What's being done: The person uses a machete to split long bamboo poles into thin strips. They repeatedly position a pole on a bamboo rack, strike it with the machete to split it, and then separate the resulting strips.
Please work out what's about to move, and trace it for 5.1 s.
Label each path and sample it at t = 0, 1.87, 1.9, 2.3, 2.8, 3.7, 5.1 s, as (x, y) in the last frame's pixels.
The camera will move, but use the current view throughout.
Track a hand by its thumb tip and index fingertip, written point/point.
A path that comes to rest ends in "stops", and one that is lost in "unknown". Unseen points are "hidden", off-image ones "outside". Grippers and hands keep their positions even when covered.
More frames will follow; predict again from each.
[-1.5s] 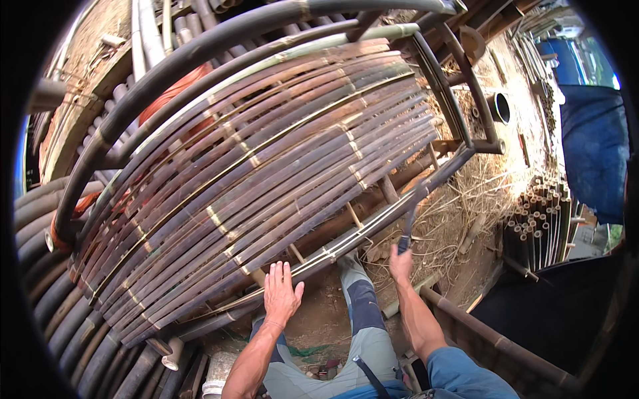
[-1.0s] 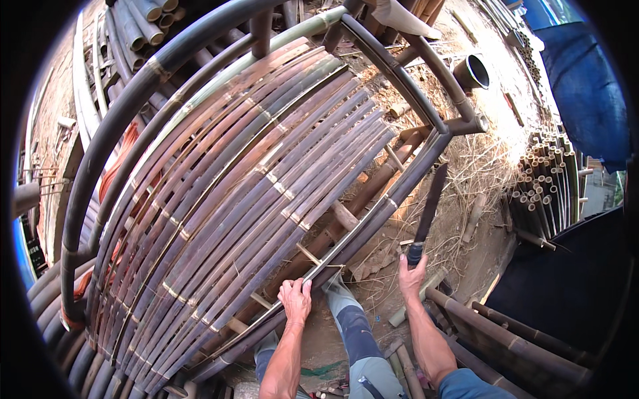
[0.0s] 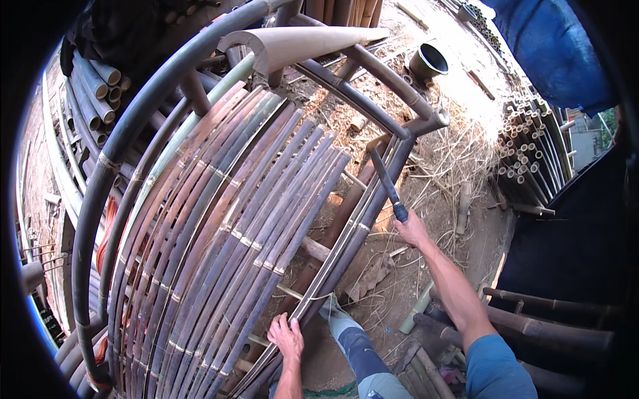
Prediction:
machete: (387, 188) outside outside outside outside outside hidden
left hand: (295, 321)/(285, 315) (263, 385)/(240, 383) (263, 385)/(240, 382) (269, 378)/(251, 373) outside/(213, 395) unknown
right hand: (397, 217)/(408, 212) outside outside outside outside outside unknown

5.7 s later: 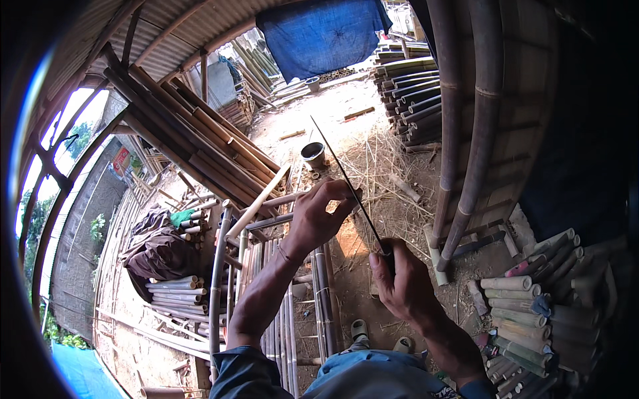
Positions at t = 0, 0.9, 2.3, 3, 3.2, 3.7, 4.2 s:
machete: (365, 214) (391, 215) (350, 165) (376, 173) (375, 163) (382, 255) (372, 257)
long dark bamboo strip: (344, 197) (377, 175) (313, 99) (357, 135) (355, 138) (355, 135) (337, 185)
split bamboo strip: hidden hidden (321, 95) (364, 120) (366, 124) (366, 134) (342, 179)
left hand: (354, 201)/(348, 192) (430, 158)/(423, 140) (331, 71)/(318, 55) (364, 95)/(365, 96) (368, 93)/(367, 95) (364, 101)/(362, 100) (366, 211)/(362, 213)
right hand: (373, 258)/(381, 251) (383, 230)/(395, 233) (342, 165)/(356, 170) (371, 178)/(384, 178) (375, 174)/(387, 170) (380, 263)/(388, 267) (366, 262)/(370, 268)

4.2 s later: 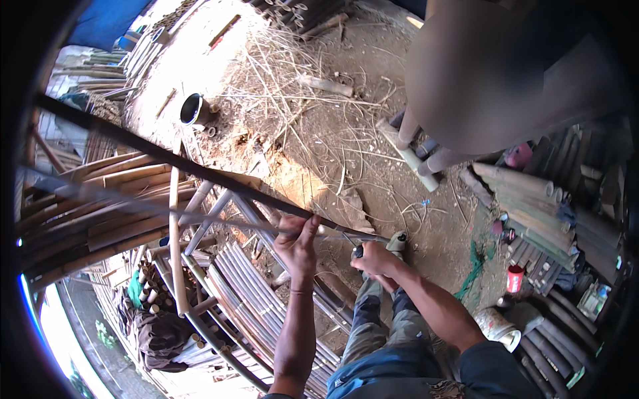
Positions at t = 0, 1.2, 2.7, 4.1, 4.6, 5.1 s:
machete: (354, 246) (377, 253) (290, 295) (222, 348) (179, 296) (155, 136)
long dark bamboo strip: (235, 204) (301, 249) (276, 377) (189, 325) (219, 328) (256, 301)
split bamboo strip: (235, 186) (303, 256) hidden hidden hidden hidden
left hand: (314, 219)/(310, 224) (258, 256)/(265, 242) outside (253, 384)/(259, 372) outside/(290, 397) outside
right hand: (352, 263)/(360, 262) (378, 264)/(384, 268) (316, 315)/(305, 306) (243, 362)/(254, 331) (208, 321)/(227, 288) (172, 152)/(220, 128)

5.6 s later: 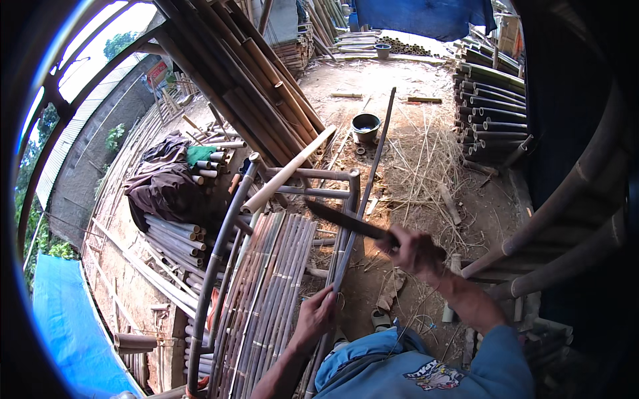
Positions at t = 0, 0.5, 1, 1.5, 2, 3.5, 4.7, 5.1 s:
machete: (361, 227) (396, 187) (401, 185) (446, 143) (386, 189) (361, 233) (386, 203) (405, 185)
long dark bamboo strip: (354, 229) (380, 223) (379, 238) (390, 251) (342, 223) (350, 249) (372, 260) (378, 273)
left hand: (334, 294)/(340, 287) (346, 311)/(349, 297) (331, 339)/(334, 325) (296, 380)/(303, 369) (310, 308)/(318, 295) (333, 307)/(340, 316) (334, 336)/(339, 346) (325, 360)/(333, 369)
right hand: (377, 247)/(393, 241) (394, 221)/(404, 223) (409, 205)/(420, 209) (454, 155)/(457, 167) (398, 212)/(411, 212) (370, 249)/(387, 250) (398, 219)/(407, 229) (405, 199)/(407, 214)

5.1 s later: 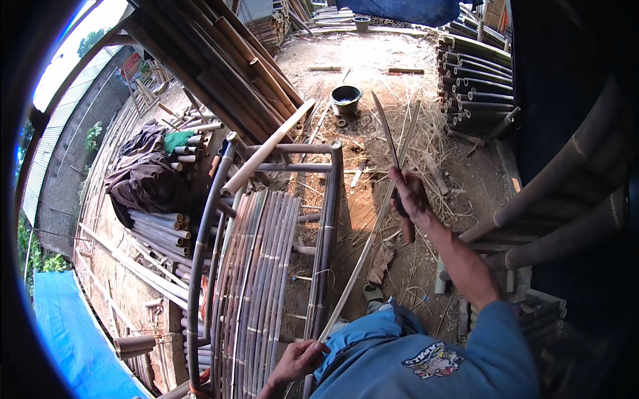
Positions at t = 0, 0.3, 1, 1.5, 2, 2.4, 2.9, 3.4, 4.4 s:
machete: (392, 155) (357, 187) (363, 165) (430, 136) (333, 219) (394, 147) (363, 188) (373, 180) (345, 257)
long dark bamboo strip: (367, 249) (349, 239) (345, 244) (343, 252) (335, 225) (357, 247) (334, 244) (345, 242) (335, 245)
left hand: (319, 345)/(329, 353) (340, 281)/(347, 279) (325, 321)/(327, 314) (311, 344)/(315, 339) (325, 279)/(336, 292) (321, 340)/(330, 346) (309, 331)/(315, 336) (316, 344)/(320, 347) (317, 334)/(330, 349)
right hand: (393, 170)/(395, 186) (350, 205)/(358, 216) (378, 183)/(395, 191) (427, 136)/(430, 164) (346, 235)/(367, 229) (406, 164)/(414, 166) (383, 203)/(399, 206) (387, 196)/(406, 192) (366, 250)/(380, 233)

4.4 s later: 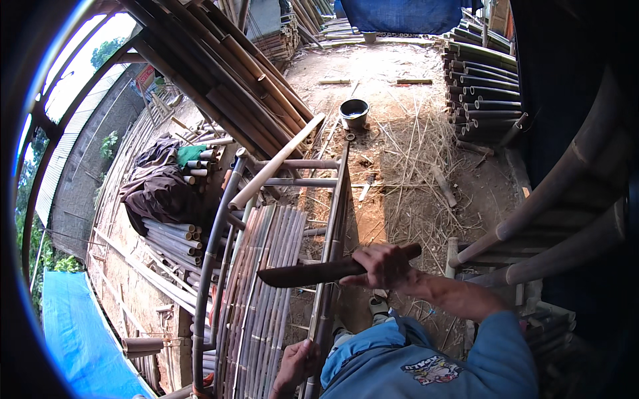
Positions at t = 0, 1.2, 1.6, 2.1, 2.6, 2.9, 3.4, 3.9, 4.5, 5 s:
machete: (332, 271) (303, 222) (293, 259) (357, 208) (365, 172) (355, 152) (315, 239) (316, 214) (382, 98) (349, 174)
long dark bamboo strip: (326, 259) (302, 299) (291, 300) (238, 212) (303, 254) (331, 228) (317, 224) (321, 237) (351, 225) (324, 234)
left hand: (305, 342)/(317, 357) (302, 338)/(304, 332) (295, 337)/(296, 331) (242, 212)/(240, 204) (260, 308)/(275, 292) (328, 266)/(319, 257) (316, 276)/(317, 270) (303, 337)/(304, 331) (294, 376)/(296, 374) (315, 318)/(318, 305)
right hand: (350, 265)/(368, 249) (318, 246)/(341, 243) (309, 274)/(324, 255) (352, 222)/(355, 231) (352, 176)/(353, 188) (342, 171)/(346, 181) (332, 247)/(352, 237) (336, 227)/(355, 217) (395, 113)/(412, 121) (367, 189)/(382, 194)

